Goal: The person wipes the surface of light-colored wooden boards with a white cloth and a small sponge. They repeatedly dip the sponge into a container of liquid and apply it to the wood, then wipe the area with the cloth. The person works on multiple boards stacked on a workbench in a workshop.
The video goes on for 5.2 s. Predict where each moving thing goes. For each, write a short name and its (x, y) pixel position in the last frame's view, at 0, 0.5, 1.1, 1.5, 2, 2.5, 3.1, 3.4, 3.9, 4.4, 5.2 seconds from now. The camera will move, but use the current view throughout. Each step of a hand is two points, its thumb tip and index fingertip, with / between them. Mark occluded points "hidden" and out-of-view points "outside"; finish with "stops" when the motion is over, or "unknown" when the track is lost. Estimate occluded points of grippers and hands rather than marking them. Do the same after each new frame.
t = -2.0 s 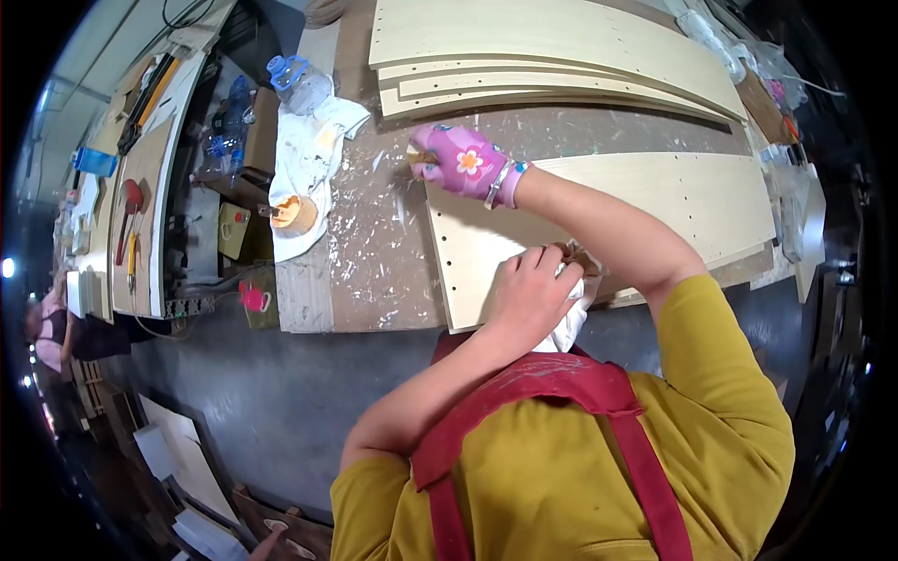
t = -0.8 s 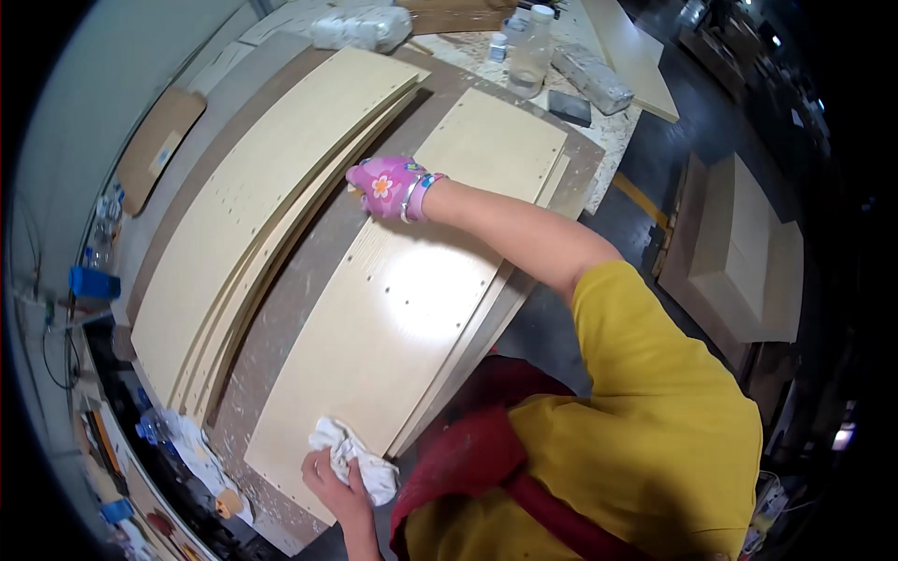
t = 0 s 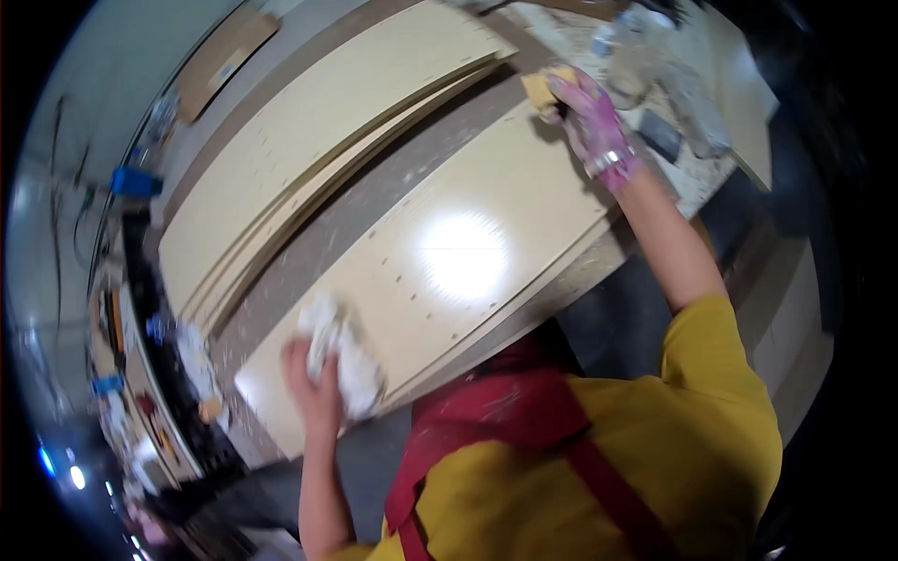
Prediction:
white cloth: (341, 353) (323, 294) (267, 410) (276, 449) (421, 353) (322, 391) (503, 277) (435, 325) (643, 195) (604, 106) (450, 396)
small yellow sponge: (546, 88) (543, 143) (548, 129) (550, 124) (513, 158) (648, 127) (673, 134) (569, 118) (678, 113) (726, 195) (671, 153)
light wooden board with drilled holes: (425, 266) (425, 266) (425, 266) (425, 266) (425, 266) (425, 266) (425, 266) (425, 266) (425, 266) (425, 266) (410, 256)
left hand: (331, 360)/(315, 343) (316, 294)/(295, 283) (270, 418)/(262, 420) (270, 451)/(263, 451) (437, 364)/(411, 348) (328, 404)/(301, 404) (487, 300)/(478, 264) (427, 349)/(402, 323) (631, 212)/(650, 183) (596, 81)/(581, 78) (435, 377)/(418, 369)
right hand: (554, 75)/(545, 72) (550, 132)/(545, 125) (553, 120)/(552, 115) (554, 116)/(555, 104) (517, 144)/(504, 141) (663, 123)/(648, 110) (694, 127)/(676, 112) (574, 112)/(560, 105) (701, 113)/(682, 97) (739, 196)/(725, 176) (690, 149)/(675, 134)

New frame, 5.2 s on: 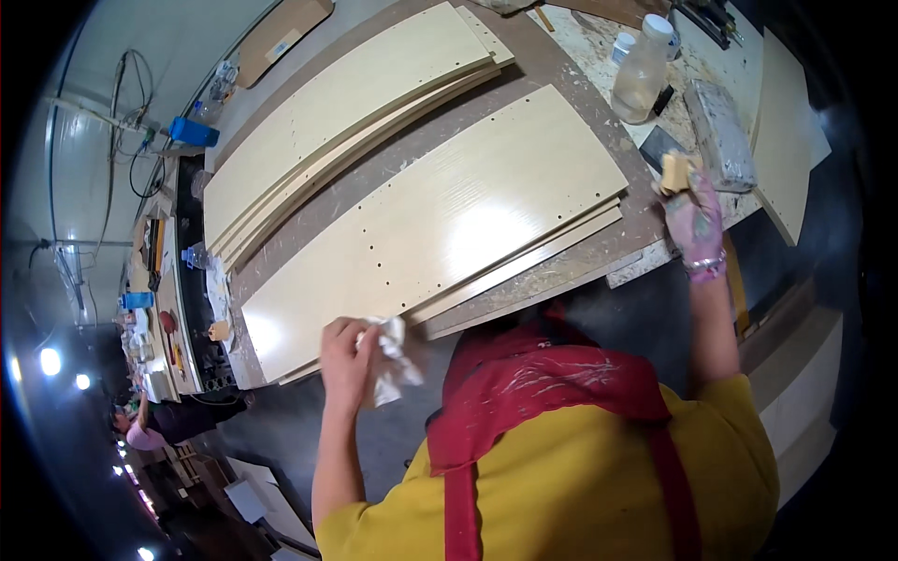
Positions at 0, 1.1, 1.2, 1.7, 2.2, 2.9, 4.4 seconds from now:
white cloth: (390, 359) (273, 310) (263, 268) (278, 246) (285, 256) (268, 279) (268, 254)
small yellow sponge: (675, 173) (748, 171) (713, 186) (455, 249) (447, 263) (455, 241) (462, 249)
light wooden board with drilled holes: (418, 234) (406, 169) (401, 159) (393, 158) (411, 170) (412, 167) (335, 131)
left hand: (381, 338)/(371, 328) (261, 259)/(251, 254) (264, 211)/(249, 205) (295, 174)/(283, 178) (303, 181)/(290, 188) (273, 226)/(255, 223) (277, 206)/(263, 204)
right hand: (697, 170)/(683, 152) (770, 187)/(753, 162) (738, 192)/(720, 170) (464, 241)/(457, 231) (452, 252)/(446, 246) (462, 230)/(454, 223) (478, 253)/(464, 233)

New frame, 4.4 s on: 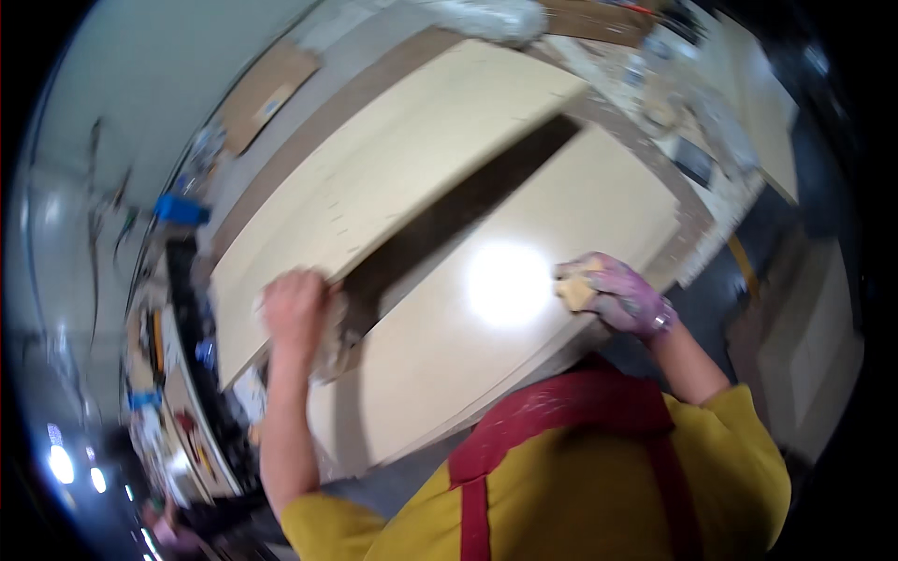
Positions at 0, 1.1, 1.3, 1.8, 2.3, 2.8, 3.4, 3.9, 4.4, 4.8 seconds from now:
white cloth: (334, 344) (494, 252) (480, 221) (464, 195) (503, 232) (509, 233) stops
small yellow sponge: (574, 292) (607, 118) (610, 129) (607, 128) (642, 160) (679, 182) (698, 211) (679, 246) (693, 209) (650, 254)
light wooden board with drilled holes: (372, 189) (406, 144) (406, 144) (392, 142) (367, 153) stops
left hand: (332, 284)/(316, 285) (505, 283)/(489, 258) (471, 230)/(455, 220) (453, 179)/(442, 148) (500, 240)/(494, 220) (503, 233)/(493, 218) stops
right hand: (593, 292)/(570, 276) (606, 116)/(607, 109) (608, 129)/(608, 118) (605, 127)/(602, 117) (640, 160)/(637, 149) (680, 180)/(678, 166) (696, 210)/(690, 192) (676, 253)/(680, 234) (694, 208)/(700, 197) (648, 270)/(645, 261)

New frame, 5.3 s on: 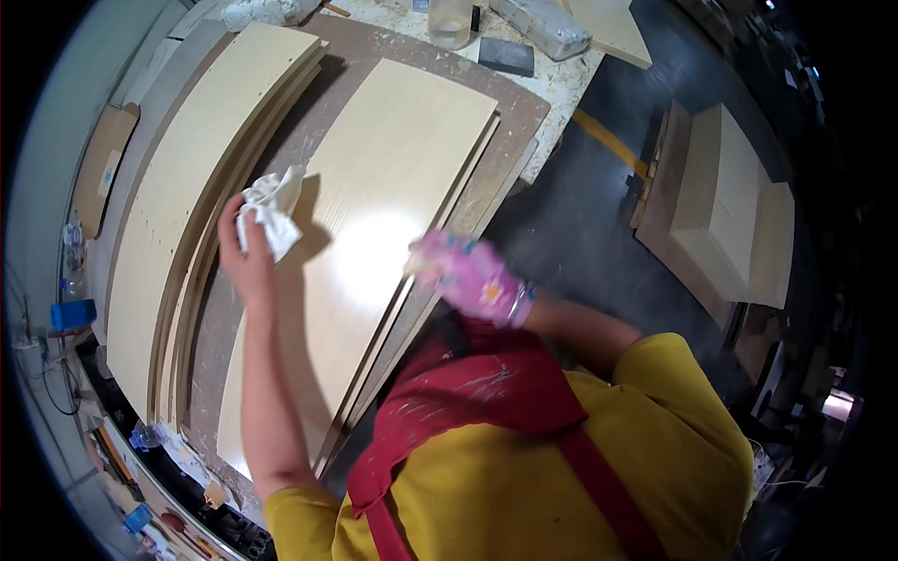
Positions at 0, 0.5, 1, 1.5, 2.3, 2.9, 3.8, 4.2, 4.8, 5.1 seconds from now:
white cloth: (272, 213) (245, 413) (243, 406) (247, 399) (241, 420) (250, 428) (302, 430) (295, 429) (298, 433) (299, 426)
small yellow sponge: (415, 262) (382, 318) (375, 327) (347, 394) (301, 501) (254, 426) (285, 501) (258, 482) (199, 436) (209, 437)
left hand: (247, 216)/(240, 198) (251, 416)/(226, 396) (250, 409)/(223, 391) (252, 400)/(227, 382) (244, 426)/(221, 397) (245, 427)/(230, 413) (320, 429)/(290, 420) (323, 430)/(296, 421) stops
right hand: (427, 279)/(413, 262) (393, 321)/(379, 304) (377, 339)/(371, 318) (359, 406)/(346, 394) (309, 504)/(299, 495) (239, 425)/(239, 410) (287, 496)/(289, 503) (261, 476)/(259, 479) (204, 441)/(199, 432) (212, 441)/(201, 430)

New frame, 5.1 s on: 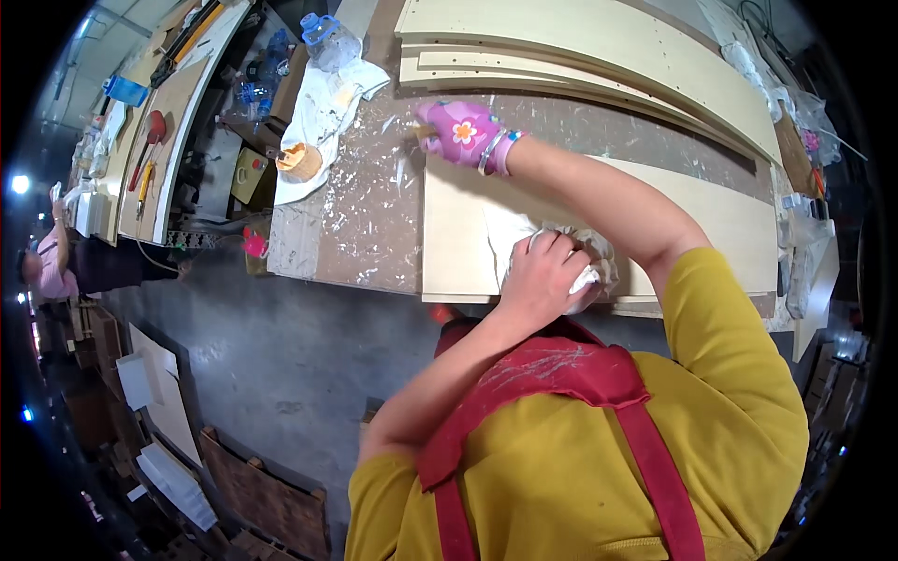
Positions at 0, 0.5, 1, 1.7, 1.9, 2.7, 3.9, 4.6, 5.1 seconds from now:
white cloth: (568, 258) (475, 174) (484, 174) (489, 175) (487, 175) (452, 249) (599, 225) (592, 221) (713, 198)
small yellow sponge: (424, 133) (484, 278) (447, 304) (447, 313) (435, 309) (447, 125) (630, 134) (772, 193) (773, 234)
left hand: (585, 285)/(587, 257) (476, 163)/(472, 142) (482, 166)/(481, 151) (484, 165)/(481, 152) (484, 162)/(486, 143) (525, 278)/(525, 260) (603, 222)/(598, 201) (601, 208)/(594, 189) (719, 213)/(715, 184)
right hand: (424, 139)/(426, 119) (485, 300)/(478, 266) (453, 320)/(444, 293) (447, 327)/(451, 300) (438, 324)/(441, 304) (442, 135)/(451, 126) (633, 155)/(630, 150) (769, 201)/(771, 198) (781, 232)/(777, 223)

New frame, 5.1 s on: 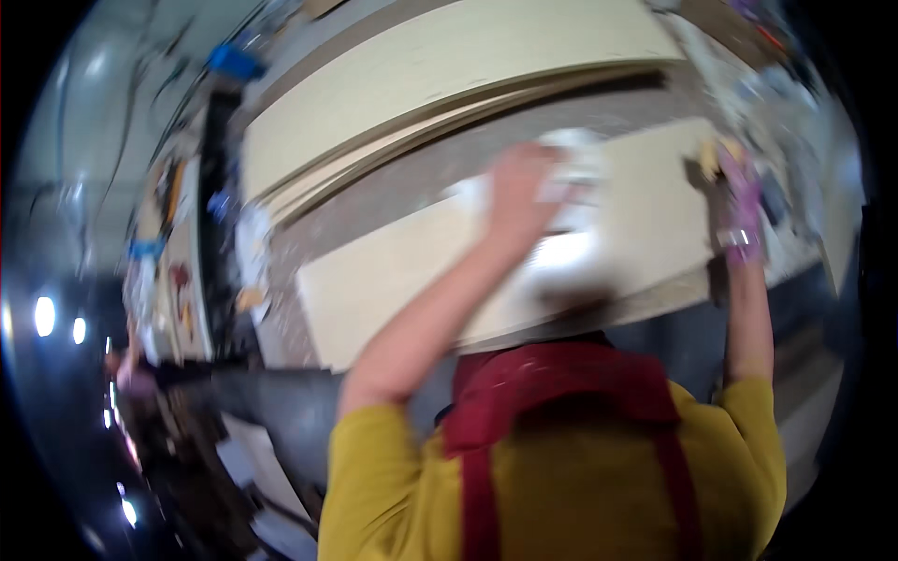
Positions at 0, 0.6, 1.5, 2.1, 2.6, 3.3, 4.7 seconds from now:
white cloth: (561, 180) (281, 269) (353, 324) (599, 268) (715, 181) (698, 113) hidden
small yellow sponge: (716, 156) (693, 173) (731, 190) (676, 161) (720, 288) (654, 231) hidden
left hand: (577, 193)/(560, 158) (282, 267)/(279, 271) (363, 357)/(350, 331) (558, 304)/(597, 283) (721, 186)/(720, 164) (700, 109)/(688, 100) (679, 285)/(701, 240)
right hand: (723, 148)/(717, 136) (702, 169)/(702, 155) (722, 208)/(721, 188) (690, 155)/(686, 148) (733, 288)/(724, 273) (653, 234)/(650, 213) (624, 196)/(621, 173)

